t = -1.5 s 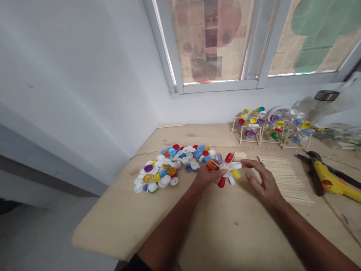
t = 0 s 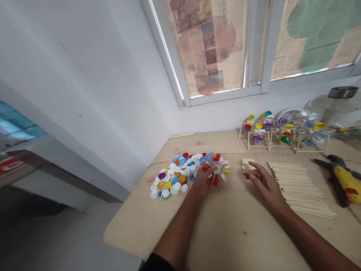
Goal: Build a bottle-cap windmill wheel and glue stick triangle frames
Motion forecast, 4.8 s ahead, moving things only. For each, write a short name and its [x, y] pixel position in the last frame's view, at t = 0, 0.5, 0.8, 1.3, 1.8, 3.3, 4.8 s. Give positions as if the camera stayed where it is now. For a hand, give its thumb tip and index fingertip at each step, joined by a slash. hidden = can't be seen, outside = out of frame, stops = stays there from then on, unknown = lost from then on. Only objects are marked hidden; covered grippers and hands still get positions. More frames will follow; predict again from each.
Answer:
bottle-cap windmill wheel: [217, 169] [218, 168] [220, 170] [210, 158] [214, 144] [220, 144] [218, 145]
left hand: [216, 167]/[216, 166] [218, 168]/[216, 169] [221, 170]/[219, 172] [211, 155]/[209, 158] [216, 140]/[212, 141] [224, 148]/[226, 145] [301, 216]/[310, 206]
right hand: [251, 175]/[249, 164] [250, 177]/[247, 165] [247, 180]/[244, 168] [243, 183]/[239, 172] [240, 187]/[234, 178] [240, 192]/[232, 190] unknown

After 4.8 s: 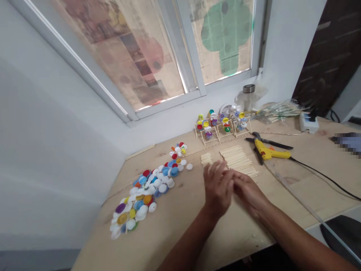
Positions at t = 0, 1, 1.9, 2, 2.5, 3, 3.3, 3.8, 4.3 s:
thin wooden stick: hidden hidden hidden hidden hidden hidden [226, 175] [217, 172] [214, 175]
thin wooden stick: hidden hidden hidden hidden hidden hidden [234, 166] [225, 165] [221, 161]
left hand: [234, 185]/[238, 176] [239, 162]/[240, 165] [232, 176]/[233, 180] [233, 178]/[234, 182] [227, 178]/[229, 179] [225, 177]/[225, 179] [225, 177]/[225, 179] [219, 172]/[218, 173] [216, 172]/[215, 174]

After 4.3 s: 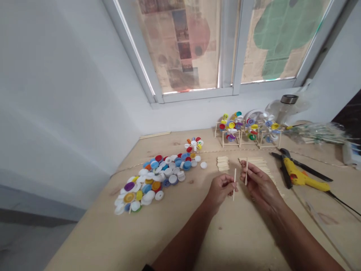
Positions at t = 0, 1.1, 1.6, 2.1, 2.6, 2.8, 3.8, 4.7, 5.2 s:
thin wooden stick: [235, 184] [226, 182] [223, 177] [224, 177] [229, 180] [226, 179] [227, 179] [226, 181] [226, 182]
thin wooden stick: [246, 172] [242, 177] [234, 180] [239, 176] [238, 176] [237, 177] [236, 177] [234, 180] [233, 181]
left hand: [239, 183]/[235, 184] [229, 179]/[227, 180] [225, 176]/[223, 177] [228, 178]/[226, 178] [232, 182]/[231, 178] [231, 180]/[228, 179] [231, 180]/[231, 178] [230, 177]/[229, 181] [230, 178]/[228, 181]
right hand: [247, 171]/[243, 164] [242, 176]/[242, 176] [237, 180]/[235, 181] [240, 179]/[238, 179] [239, 178]/[238, 179] [238, 179]/[236, 181] [239, 180]/[236, 182] [235, 183]/[232, 189] [235, 183]/[232, 189]

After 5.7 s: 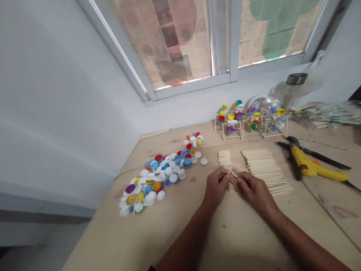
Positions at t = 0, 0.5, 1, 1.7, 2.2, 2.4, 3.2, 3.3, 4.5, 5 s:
yellow hot glue gun: [310, 166] [310, 166] [310, 166] [310, 166] [310, 166] [310, 166] [310, 166] [310, 166] [318, 159] [278, 171]
right hand: [238, 180]/[236, 185] [238, 180]/[236, 186] [238, 180]/[237, 187] [237, 181]/[236, 187] [236, 181]/[235, 186] [236, 181]/[235, 186] [235, 181]/[234, 185] [242, 178]/[238, 177] [321, 168]/[320, 160] [272, 181]/[270, 179]

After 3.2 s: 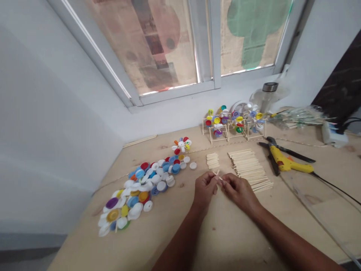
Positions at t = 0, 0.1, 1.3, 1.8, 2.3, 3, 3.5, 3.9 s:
yellow hot glue gun: [285, 162] [285, 162] [291, 155] [260, 168] [252, 177] [242, 189] stops
right hand: [223, 182]/[222, 186] [229, 178]/[225, 178] [295, 163]/[293, 156] [255, 178]/[254, 177] unknown

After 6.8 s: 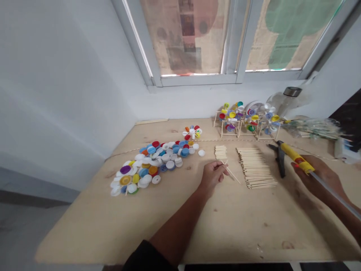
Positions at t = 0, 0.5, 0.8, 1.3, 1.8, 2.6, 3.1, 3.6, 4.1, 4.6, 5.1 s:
thin wooden stick: [221, 169] [221, 168] [218, 166] [215, 168] [214, 167] [216, 169] [213, 166] stops
thin wooden stick: [231, 173] [231, 174] [230, 170] [227, 166] [227, 166] [229, 168] [223, 165] [221, 163] [221, 163] stops
yellow hot glue gun: [297, 158] [295, 159] [296, 163] [297, 166] stops
left hand: [228, 165]/[227, 168] [227, 165]/[226, 168] [224, 162]/[224, 165] [220, 160]/[220, 161] [219, 159]/[220, 160] [221, 161]/[222, 162] [220, 160]/[220, 164] [218, 158]/[218, 163] [220, 159]/[219, 164] [220, 162]/[221, 162] [219, 161]/[218, 161]
right hand: [294, 167]/[296, 162] [300, 167]/[298, 162] [299, 167]/[300, 157] [223, 209]/[216, 191] [222, 196]/[217, 184] [287, 253]/[276, 229] [232, 163]/[229, 159] [225, 167]/[222, 165] [225, 168]/[222, 169] [227, 167]/[224, 168] [227, 167]/[226, 167]

